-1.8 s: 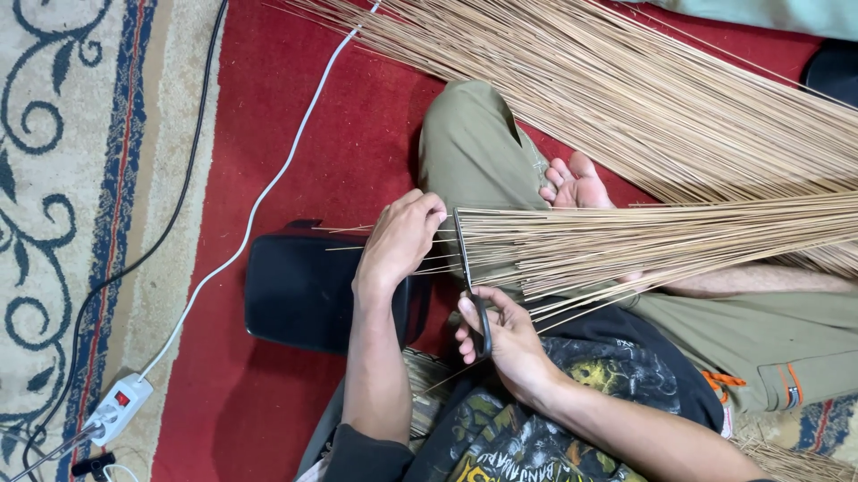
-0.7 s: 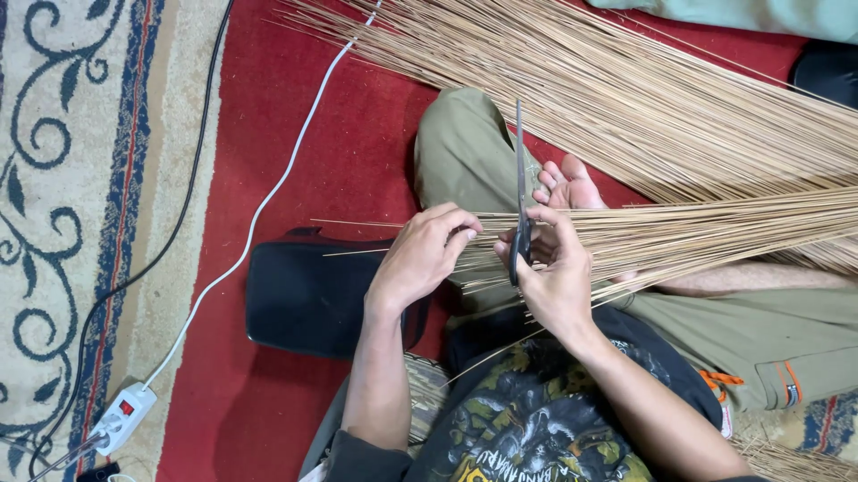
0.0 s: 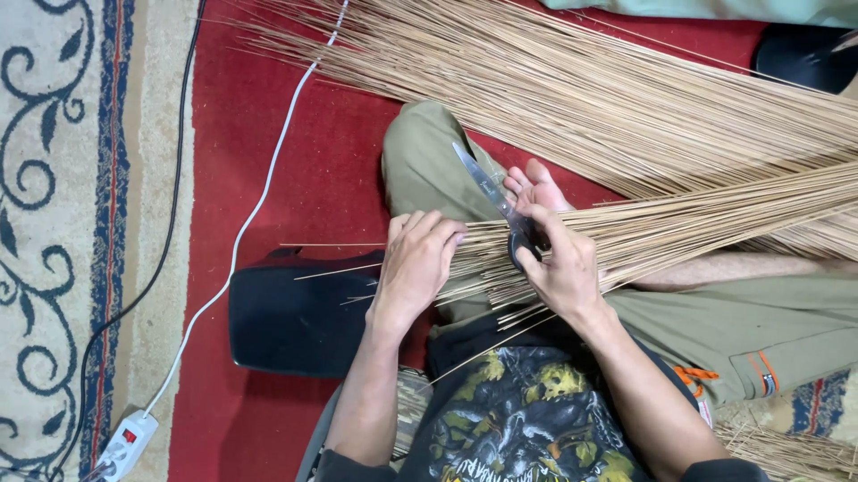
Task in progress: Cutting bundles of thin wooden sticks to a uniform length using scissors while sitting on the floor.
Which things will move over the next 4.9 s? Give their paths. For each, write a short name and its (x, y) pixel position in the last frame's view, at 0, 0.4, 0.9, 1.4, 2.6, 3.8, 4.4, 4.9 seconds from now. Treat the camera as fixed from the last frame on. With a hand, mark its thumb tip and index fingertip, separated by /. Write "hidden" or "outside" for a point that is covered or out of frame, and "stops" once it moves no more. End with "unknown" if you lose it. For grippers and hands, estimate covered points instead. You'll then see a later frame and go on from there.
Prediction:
black-handled scissors: (509, 214) (571, 196) (599, 183) (596, 183) (607, 185) (543, 205) (491, 242) (457, 307)
thin stick offcut: hidden hidden hidden hidden hidden (333, 253) (315, 248) (314, 240)
left hand: (462, 237)/(468, 233) (505, 198)/(514, 194) (531, 198)/(531, 195) (535, 185)/(534, 182) (537, 184)/(536, 183) (403, 238)/(421, 226) (392, 248)/(403, 243) (387, 240)/(397, 236)
right hand: (516, 243)/(520, 210) (576, 227)/(583, 188) (605, 219)/(611, 179) (604, 215)/(607, 179) (608, 217)/(615, 182) (536, 241)/(549, 204) (481, 282)/(496, 241) (451, 340)/(456, 314)

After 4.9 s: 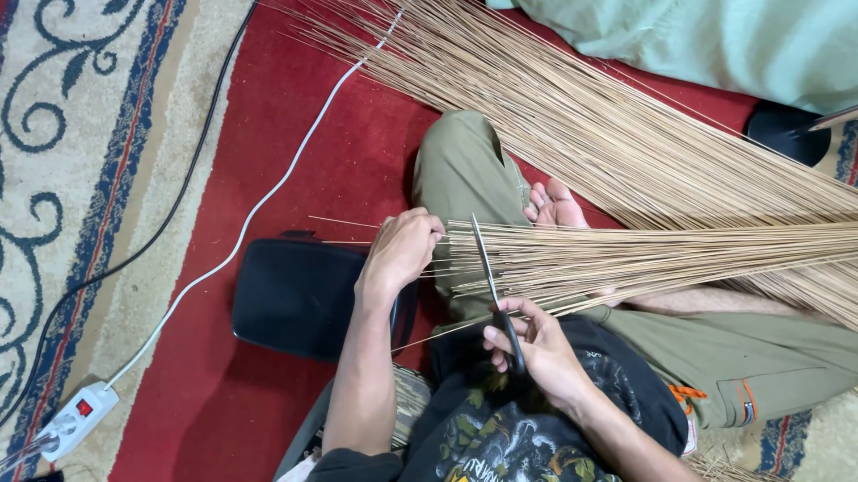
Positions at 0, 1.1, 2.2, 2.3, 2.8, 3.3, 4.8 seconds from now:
black-handled scissors: (496, 303) (473, 311) (462, 303) stops
right hand: (490, 333)/(492, 311) (474, 330)/(469, 322) (457, 320)/(455, 313) stops

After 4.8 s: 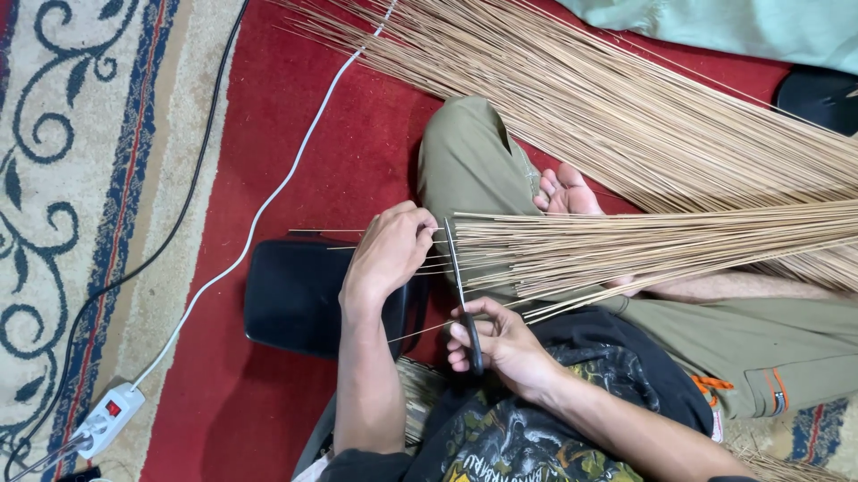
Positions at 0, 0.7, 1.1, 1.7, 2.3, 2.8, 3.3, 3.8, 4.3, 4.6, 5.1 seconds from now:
black-handled scissors: (463, 303) (570, 234) (615, 216) (664, 212) (683, 212) (673, 207) (673, 206) (694, 205) (742, 227) (736, 238) (752, 247)
small bundle of thin sticks: (657, 244) (657, 244) (657, 244) (657, 244) (657, 244) (657, 244) (657, 244) (707, 249) (708, 252) (710, 250) (730, 257)
thin stick offcut: (359, 230) (541, 224) (601, 226) (635, 212) (633, 196) (627, 190) (613, 161) stops
thin stick offcut: hidden hidden hidden hidden (421, 238) (421, 238) (421, 238) (421, 238) (386, 271) (381, 282) (380, 296)
left hand: (426, 232)/(433, 234) (535, 234)/(540, 233) (584, 235)/(586, 233) (600, 214)/(605, 216) (582, 196)/(584, 189) (574, 190)/(578, 186) (574, 197)/(576, 182) (646, 314)/(633, 216) (591, 285)/(607, 233) (614, 278)/(597, 251) (630, 273)/(632, 255)
right hand: (453, 326)/(453, 313) (550, 251)/(555, 236) (589, 238)/(599, 223) (634, 229)/(650, 216) (653, 222)/(671, 214) (649, 217)/(661, 215) (652, 217)/(665, 213) (667, 215)/(683, 207) (707, 232)/(730, 226) (703, 242)/(726, 239) (714, 251)/(737, 247)

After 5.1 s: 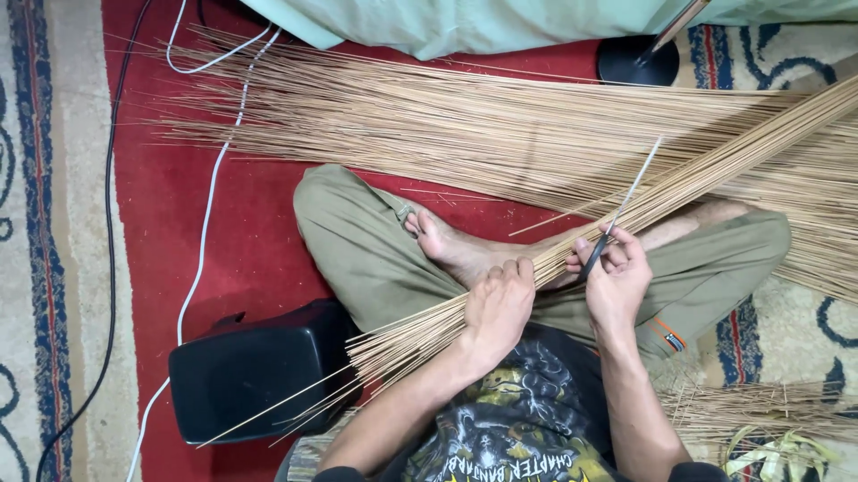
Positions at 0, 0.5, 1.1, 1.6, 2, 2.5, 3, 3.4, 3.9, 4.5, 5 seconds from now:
black-handled scissors: (613, 224) (600, 221) (515, 235) (425, 291) (383, 340) (367, 395) (358, 392) (353, 382) stops
small bundle of thin sticks: (623, 218) (623, 221) (560, 234) (506, 261) (506, 261) (502, 257) (517, 249) (529, 245) (536, 238) (547, 232) (552, 229)
thin stick offcut: (261, 412) (272, 404) (270, 369) (231, 383) (231, 383) (218, 378) (218, 380) (225, 379) stops
left hand: (521, 278)/(518, 259) (505, 306)/(505, 277) (473, 333)/(441, 253) (346, 324)/(323, 289) (319, 334)/(319, 312) (305, 330)/(309, 327) (307, 332)/(311, 332) (309, 333)/(313, 330) (311, 332)/(315, 331) (313, 333)/(317, 334) (314, 335)/(318, 338)
right hand: (579, 239)/(603, 225) (570, 245)/(594, 226) (500, 265)/(516, 237) (416, 328)/(422, 297) (382, 374)/(382, 350) (373, 424)/(372, 411) (358, 418)/(363, 411) (350, 407)/(359, 399) (353, 403)/(360, 397) (353, 406)/(360, 400) (356, 411)/(364, 398)

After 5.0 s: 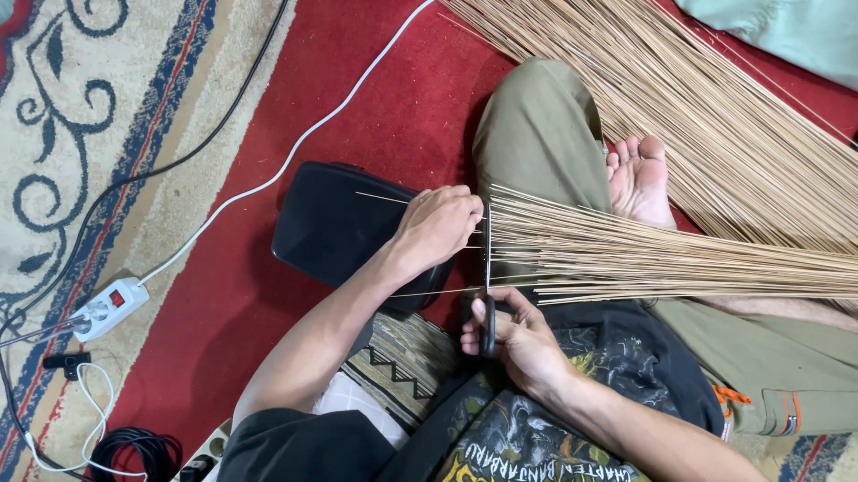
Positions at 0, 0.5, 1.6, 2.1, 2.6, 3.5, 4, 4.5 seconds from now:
black-handled scissors: (488, 281) (486, 279) (484, 272) (492, 274) (605, 208) (763, 225) (723, 207) (712, 206)
small bundle of thin sticks: (686, 262) (684, 261) (674, 259) (696, 281) stops
thin stick offcut: (405, 202) (406, 207) (404, 200) (398, 187) (574, 232) (756, 213) (704, 202) (662, 208)
left hand: (471, 216)/(470, 221) (468, 212)/(470, 218) (470, 211)/(469, 214) (465, 198)/(473, 196) (547, 232)/(558, 226) (682, 199)/(689, 197) (638, 191)/(634, 193) (619, 193)/(619, 186)
right hand: (480, 306)/(478, 300) (483, 297)/(477, 293) (479, 286)/(473, 283) (484, 302)/(482, 285) (574, 237)/(594, 208) (724, 237)/(755, 221) (700, 232)/(725, 213) (694, 235)/(715, 215)

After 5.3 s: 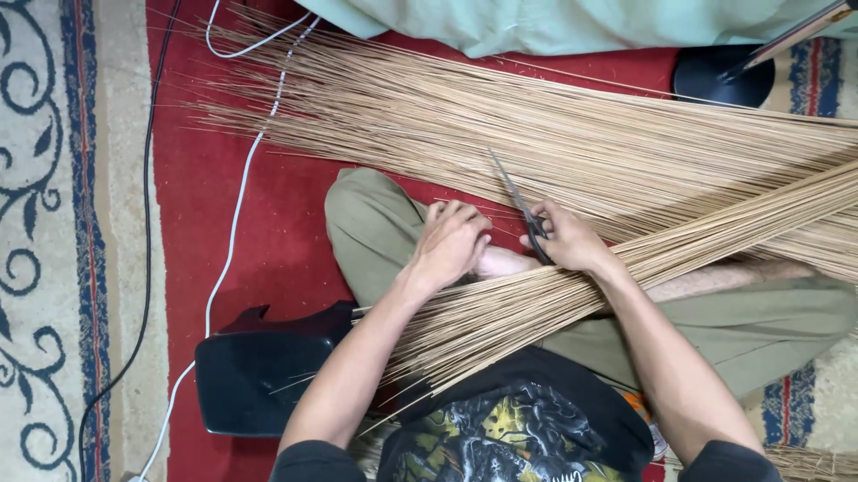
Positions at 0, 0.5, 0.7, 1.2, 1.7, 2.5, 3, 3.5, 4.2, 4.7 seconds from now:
black-handled scissors: (526, 214) (523, 204) (526, 200) (534, 190) (502, 202) (402, 309) (371, 387) (363, 430) (341, 417) (340, 410)
small bundle of thin sticks: (643, 260) (643, 260) (643, 260) (643, 260) (643, 260) (643, 260) (595, 237) (596, 233) (590, 237) (587, 236)
left hand: (484, 239)/(487, 232) (499, 244)/(490, 247) (501, 236)/(496, 232) (497, 238)/(500, 215) (433, 255)/(441, 234) (329, 345)/(329, 327) (315, 358)/(321, 345) (308, 355)/(315, 345) stops
right hand: (528, 241)/(533, 216) (528, 231)/(526, 207) (533, 228)/(531, 202) (534, 215)/(538, 190) (492, 229)/(504, 197) (398, 335)/(400, 307) (372, 416)/(372, 389) (362, 456)/(368, 438) (333, 440)/(343, 429) (332, 437)/(344, 422)

